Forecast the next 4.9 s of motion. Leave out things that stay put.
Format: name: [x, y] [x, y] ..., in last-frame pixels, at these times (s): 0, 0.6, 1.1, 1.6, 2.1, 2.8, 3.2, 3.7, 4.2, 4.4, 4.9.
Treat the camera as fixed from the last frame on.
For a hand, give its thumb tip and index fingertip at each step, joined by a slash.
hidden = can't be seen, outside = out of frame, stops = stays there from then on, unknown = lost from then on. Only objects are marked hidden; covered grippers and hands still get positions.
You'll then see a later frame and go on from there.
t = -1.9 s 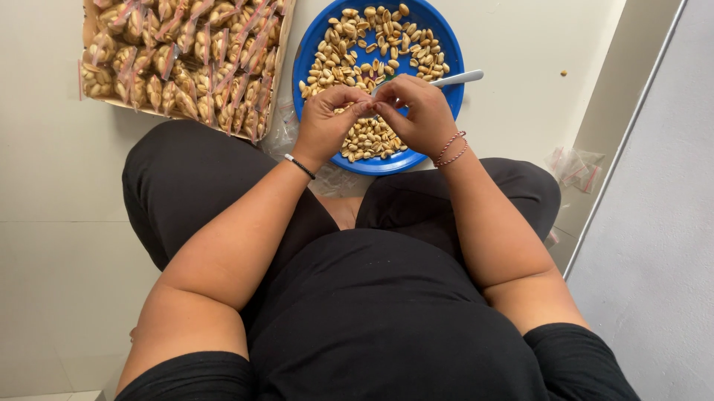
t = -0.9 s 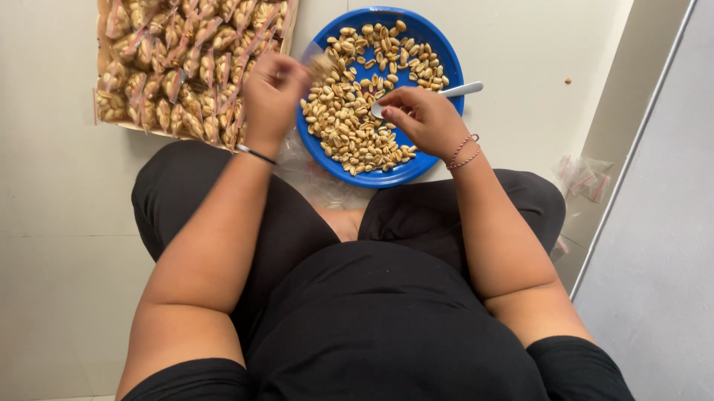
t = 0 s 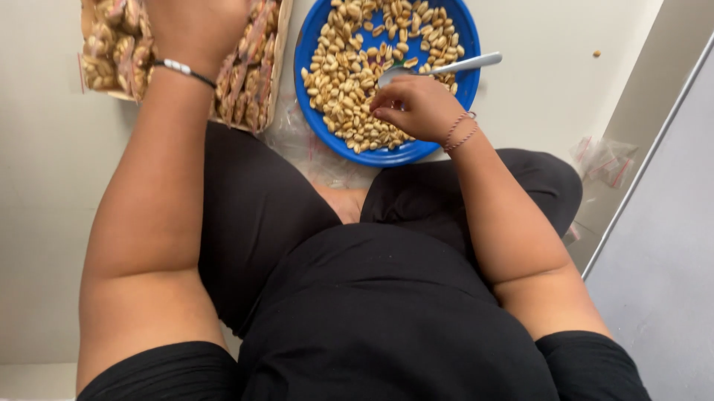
metal spoon: [440, 69] [440, 69] [440, 69] [440, 69] [440, 69] [440, 69] [440, 69] [427, 67] [415, 70] [430, 65] [402, 81]
small clear zip bag: hidden hidden [372, 112] [365, 99] [353, 103] [352, 104] [356, 102] [332, 85] [322, 73] stops
left hand: outside/[239, 6] [326, 100]/[317, 90] [353, 122]/[355, 106] [339, 108]/[345, 101] [351, 104]/[350, 111] [348, 107]/[344, 106] [364, 114]/[360, 78] [347, 102]/[339, 60] [342, 90]/[329, 53] stops
right hand: [376, 118]/[376, 114] [331, 165]/[334, 164] [374, 105]/[367, 107] [385, 93]/[382, 92] [359, 108]/[367, 108] [371, 101]/[358, 105] [370, 101]/[359, 104] [465, 45]/[475, 48] [433, 51]/[422, 54] [453, 45]/[436, 57] [414, 59]/[398, 75]

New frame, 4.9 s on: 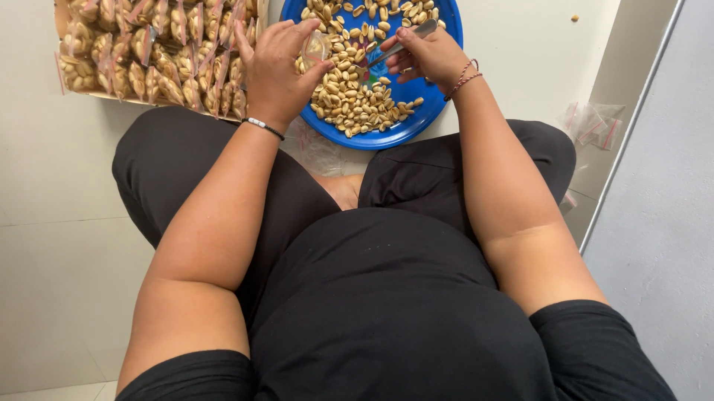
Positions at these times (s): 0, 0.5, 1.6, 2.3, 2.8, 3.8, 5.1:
metal spoon: [390, 52] [420, 25] [377, 64] [388, 59] [408, 45] [410, 53] outside
small clear zip bag: [315, 49] [320, 62] [340, 68] [338, 64] [339, 67] [332, 67] [368, 31]
left hand: [328, 63]/[317, 24] [326, 63]/[320, 42] [352, 80]/[339, 44] [353, 75]/[338, 46] [348, 74]/[336, 48] [344, 76]/[336, 43] [382, 47]/outside
right hand: [400, 28]/[386, 48] outside/[424, 13] [378, 55]/[383, 58] [391, 49]/[390, 57] [419, 27]/[411, 40] [425, 21]/[412, 42] outside

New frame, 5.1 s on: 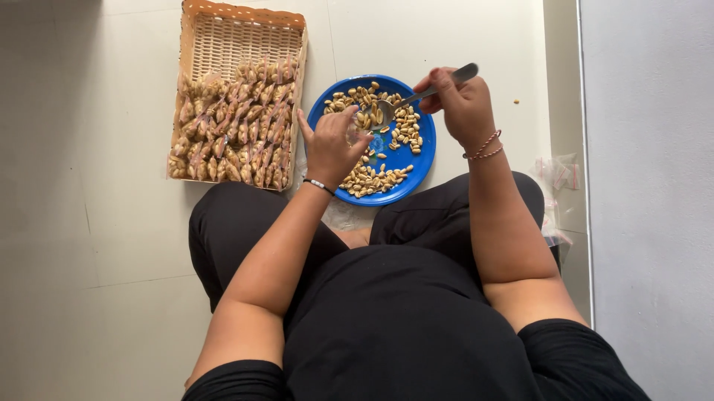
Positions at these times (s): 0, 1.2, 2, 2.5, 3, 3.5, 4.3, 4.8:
metal spoon: [419, 96] [410, 143] [412, 141] [410, 142] [383, 144] stops
left hand: [369, 137]/[357, 108] [343, 134]/[341, 110] [348, 127]/[352, 124] [348, 127]/[353, 127] [363, 117]/[361, 113] [362, 121]/[362, 121] [363, 133]/[356, 123] [354, 132]/[350, 123]
right hand: [439, 68]/[418, 90] [426, 127]/[431, 134] [448, 117]/[454, 127] [443, 110]/[446, 117] [370, 123]/[371, 115] [371, 120]/[374, 122] [357, 131]/[356, 116] [357, 138]/[362, 129]

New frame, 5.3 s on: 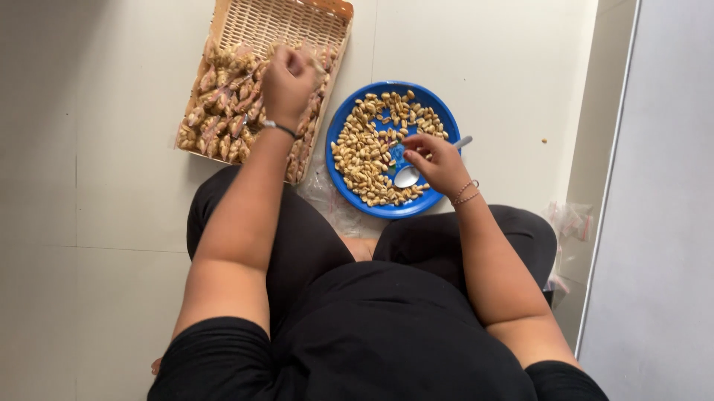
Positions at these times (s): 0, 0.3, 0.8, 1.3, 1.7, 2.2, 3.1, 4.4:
small clear zip bag: hidden hidden hidden [351, 215] [400, 166] [383, 151] [389, 157] [385, 160]
left hand: [309, 60]/[300, 69] [267, 28]/[264, 30] [301, 49]/[290, 47] [331, 128]/[322, 116] [403, 146]/[391, 120] [383, 152]/[379, 155] [388, 153]/[390, 158] [391, 172]/[394, 140]
right hand: [407, 154]/[404, 143] [398, 163]/[395, 155] [361, 224]/[351, 217] [362, 217]/[358, 212] [425, 158]/[425, 152] [406, 154]/[416, 152] [395, 160]/[392, 157] [404, 159]/[392, 148]

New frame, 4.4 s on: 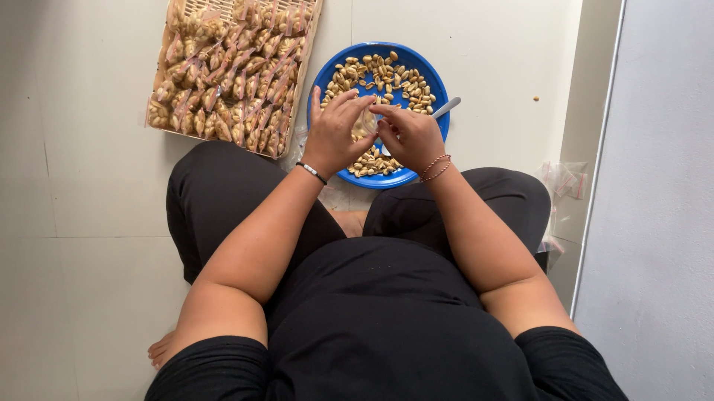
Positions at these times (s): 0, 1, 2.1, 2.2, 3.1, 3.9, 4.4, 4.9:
metal spoon: [430, 118] [412, 107] [401, 108] [401, 107] [416, 94] [411, 100] [409, 105] [402, 110]
small clear zip bag: [366, 121] [323, 93] [326, 95] [328, 98] [354, 118] [358, 121] stops
left hand: [374, 134]/[374, 98] [342, 98]/[323, 74] [345, 105]/[327, 76] [345, 107]/[330, 77] [363, 125]/[355, 100] [369, 129]/[359, 101] stops
right hand: [386, 119]/[372, 107] [421, 83]/[421, 81] [431, 87]/[419, 96] [431, 86]/[417, 95] [465, 63]/[444, 78] [432, 77]/[428, 90] [426, 85]/[424, 95] [412, 99]/[410, 107]

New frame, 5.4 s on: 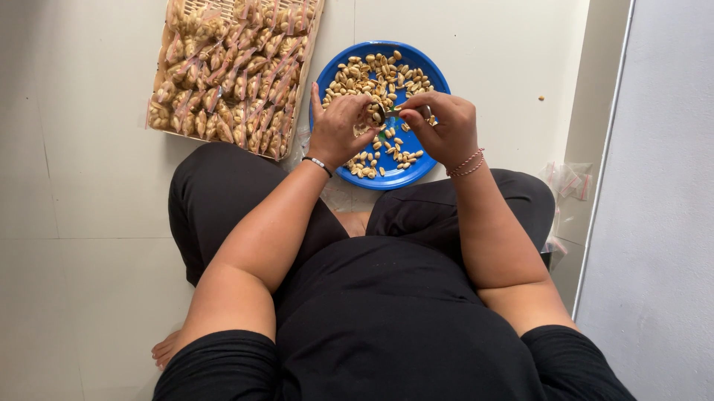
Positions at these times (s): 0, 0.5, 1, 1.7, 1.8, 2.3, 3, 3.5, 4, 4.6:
metal spoon: [399, 111] [409, 112] [431, 83] [407, 101] [411, 97] [432, 87] [403, 104] [401, 107] [440, 106] [420, 131]
small clear zip bag: [365, 120] [363, 119] [358, 109] [348, 102] [348, 104] [359, 112] [365, 117] [364, 117] [365, 113] [371, 118]
left hand: [376, 129]/[370, 99] [378, 124]/[369, 94] [370, 115]/[359, 88] [358, 108]/[347, 79] [358, 109]/[348, 81] [364, 116]/[358, 87] [376, 124]/[370, 89] [373, 122]/[369, 90] [371, 120]/[371, 88] [376, 132]/[385, 93]
right hand: [403, 108]/[402, 109] [417, 112]/[416, 110] [468, 69]/[458, 72] [441, 77]/[425, 88] [454, 72]/[435, 84] [481, 62]/[460, 72] [412, 97]/[410, 96] [411, 103]/[408, 102] [479, 78]/[465, 89] [430, 95]/[419, 80]

